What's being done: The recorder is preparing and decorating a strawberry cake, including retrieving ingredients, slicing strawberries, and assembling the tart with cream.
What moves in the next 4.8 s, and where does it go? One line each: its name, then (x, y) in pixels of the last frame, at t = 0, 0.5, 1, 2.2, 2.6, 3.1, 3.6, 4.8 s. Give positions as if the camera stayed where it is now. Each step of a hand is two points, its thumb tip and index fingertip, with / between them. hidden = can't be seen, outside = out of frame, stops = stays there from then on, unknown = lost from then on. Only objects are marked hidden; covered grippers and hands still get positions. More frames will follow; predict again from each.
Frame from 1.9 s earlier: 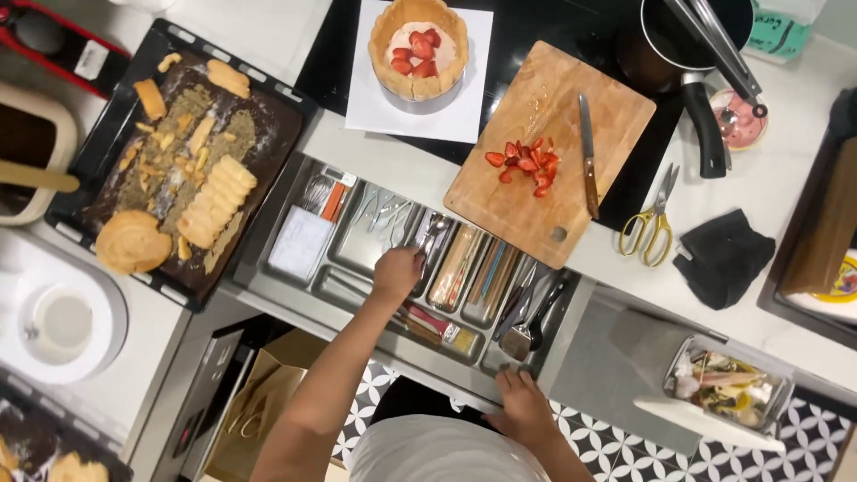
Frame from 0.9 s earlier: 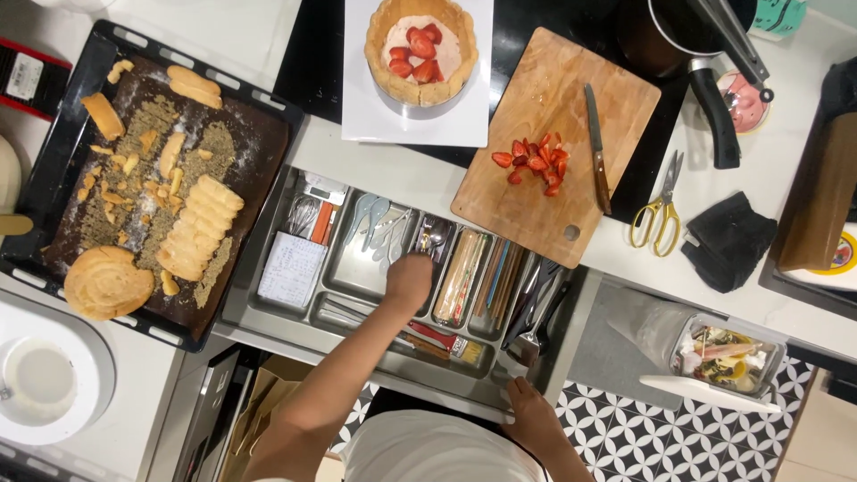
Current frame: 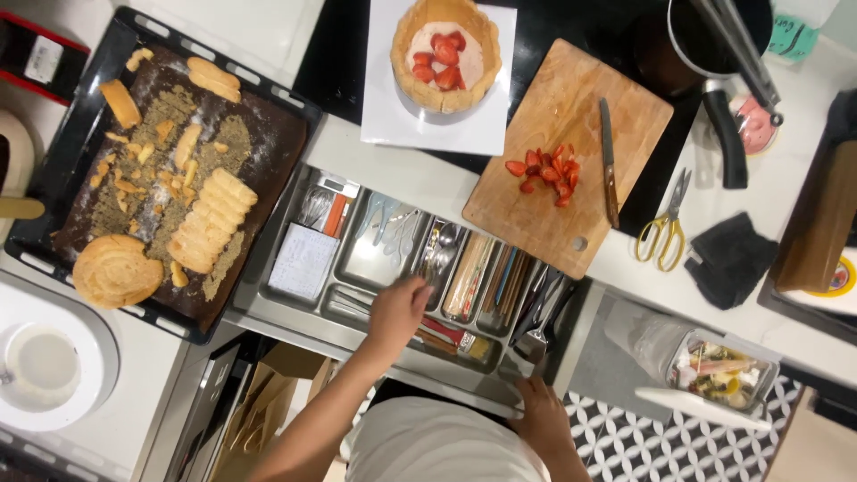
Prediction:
grey cutlery drawer: (408, 281) (447, 221) hidden hidden hidden hidden hidden hidden
metal spoon: (426, 270) (386, 107) (460, 14) outside outside outside outside outside
round ladyfinger strawberry cake: (446, 56) (446, 56) (446, 56) (446, 56) (446, 56) (446, 56) (446, 72) (449, 17)
white square cake board: (438, 83) (438, 83) (438, 83) (438, 83) (438, 83) (438, 83) (440, 82) (444, 34)
left hand: (430, 288)/(424, 293) (349, 143)/(350, 128) (461, 34)/(459, 20) outside outside outside outside outside
right hand: (511, 427)/(517, 385) (549, 265)/(557, 260) (507, 122)/(535, 70) (482, 115)/(512, 75) (482, 117)/(515, 77) (488, 110)/(518, 69) (499, 11)/(505, 9) (510, 68)/outside

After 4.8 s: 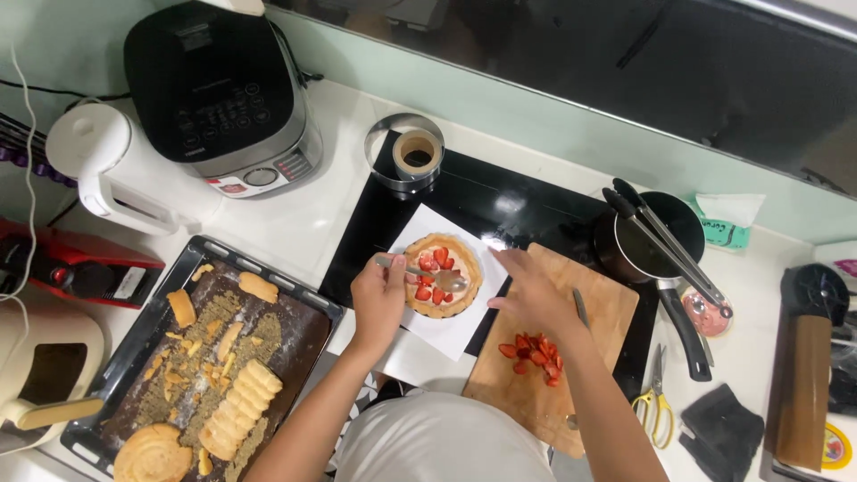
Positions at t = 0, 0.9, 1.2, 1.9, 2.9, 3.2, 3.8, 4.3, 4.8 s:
metal spoon: (419, 273) (406, 270) (406, 274) (371, 263) (417, 266) (419, 263) (421, 264) (427, 272) (425, 265)
left hand: (402, 257)/(406, 266) (388, 259)/(393, 265) (385, 261)/(392, 267) (329, 253)/(342, 260) (407, 240)/(404, 250) (403, 244)/(404, 251) (400, 253)/(403, 259) stops
right hand: (490, 303)/(497, 252) (475, 318)/(503, 283) (498, 304)/(508, 260) (522, 349)/(520, 335) (549, 302)/(551, 292) (478, 337)/(485, 268) (454, 352)/(468, 321) (491, 329)/(504, 286) (460, 351)/(485, 318)

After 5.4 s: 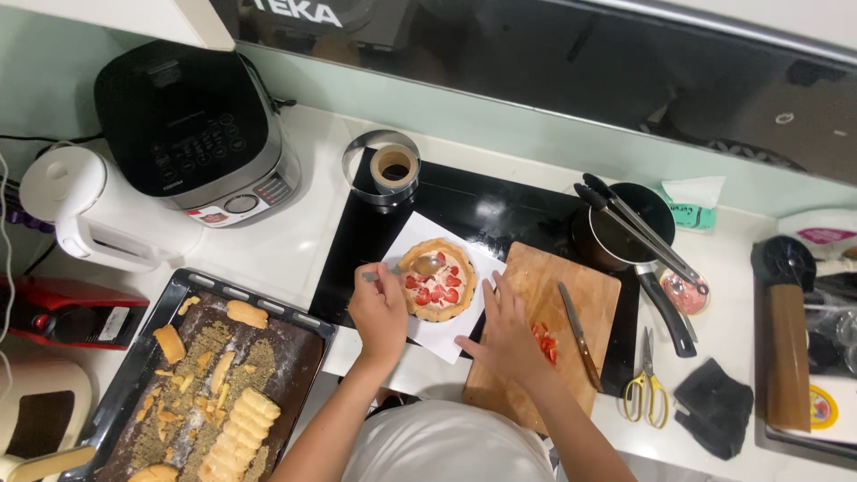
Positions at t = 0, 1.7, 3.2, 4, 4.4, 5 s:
metal spoon: (400, 270) hidden (522, 282) stops
round sponge disc: (154, 474) (154, 474) (436, 247) (436, 271) stops
left hand: (386, 268)/(388, 273) outside (398, 255)/(396, 242) (414, 271)/(406, 246) (404, 282)/(410, 266) (414, 269)/(408, 254)

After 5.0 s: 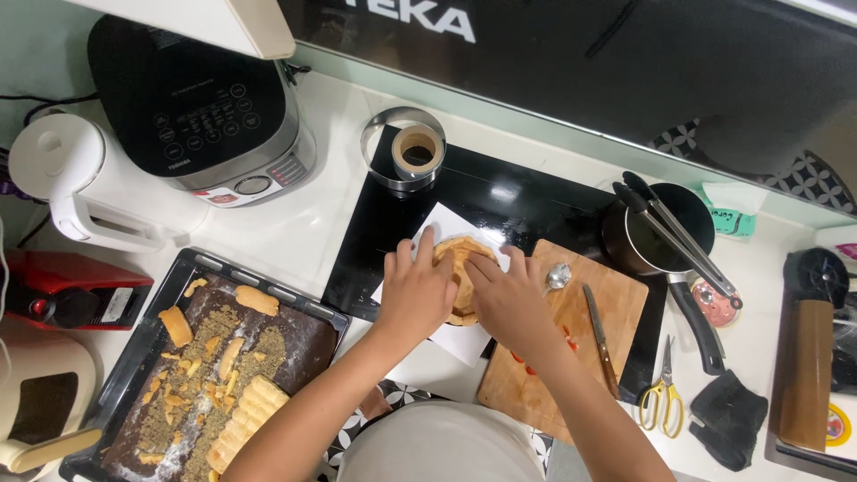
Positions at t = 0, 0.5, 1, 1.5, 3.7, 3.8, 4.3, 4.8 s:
black cloth: (728, 419) (728, 419) (728, 419) (728, 419) (728, 419) (744, 417) (714, 397) (714, 397)
left hand: (449, 282)/(442, 265) (439, 291)/(433, 278) (445, 293)/(431, 305) (460, 311)/(447, 324) (720, 450)/(722, 436) outside outside outside
right hand: (481, 290)/(471, 264) (517, 309)/(482, 275) (516, 310)/(473, 305) (507, 312)/(460, 311) (709, 405)/(713, 387) (740, 434)/(749, 414) outside outside

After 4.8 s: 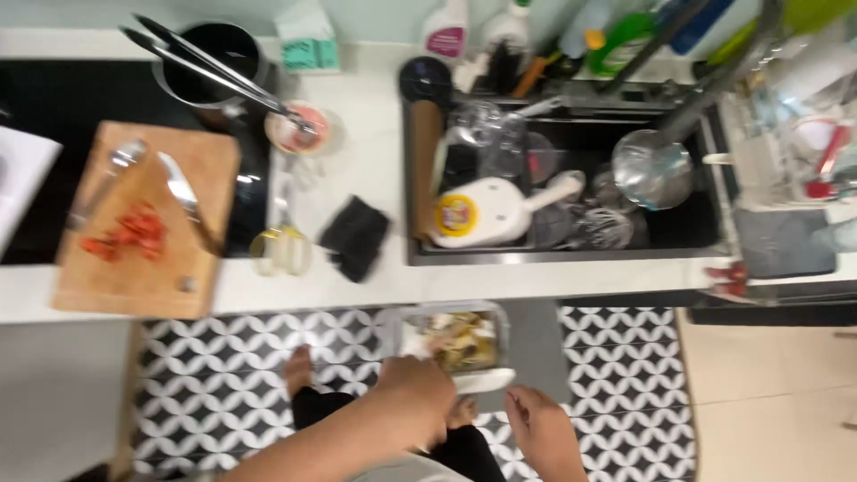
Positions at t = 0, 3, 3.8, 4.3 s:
left hand: (445, 423)/(440, 403) outside outside outside

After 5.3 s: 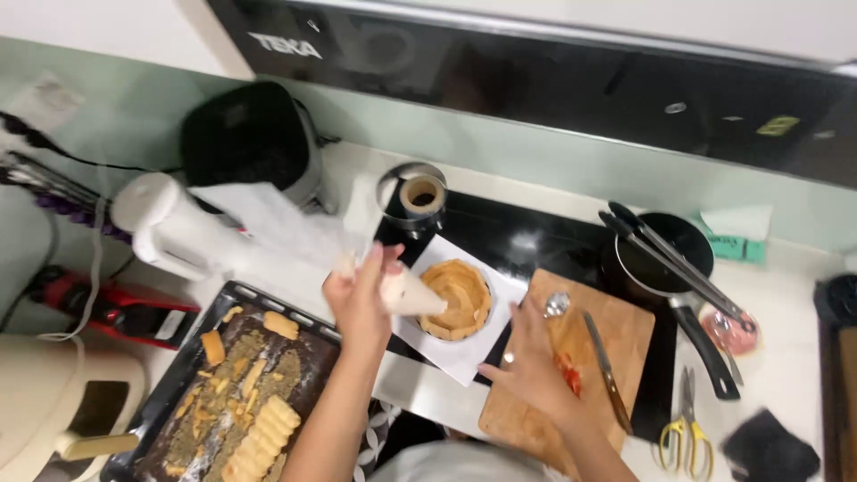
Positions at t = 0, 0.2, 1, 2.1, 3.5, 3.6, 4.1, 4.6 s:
round ladyfinger strawberry cake: (453, 300) (453, 300) (453, 300) (445, 290) (435, 282) (435, 280) (425, 270) (422, 270)
white square cake board: (451, 309) (451, 309) (451, 309) (439, 298) (429, 287) (428, 286) (419, 275) (420, 277)
piping bag of cream: (351, 261) (370, 235) (400, 244) (373, 243) (373, 237) (376, 238) (367, 236) (380, 222)
left hand: (374, 253)/(385, 258) (391, 224)/(419, 253) (425, 232)/(445, 261) (400, 230)/(422, 256) (399, 227)/(418, 254) (402, 231)/(418, 261) (394, 226)/(412, 252) (409, 232)/(412, 253)
right hand: (486, 361)/(512, 304) (464, 371)/(497, 303) (461, 362)/(507, 296) (488, 320)/(485, 263) (475, 323)/(493, 265) (476, 324)/(485, 269) (474, 320)/(504, 265) (463, 331)/(482, 265)

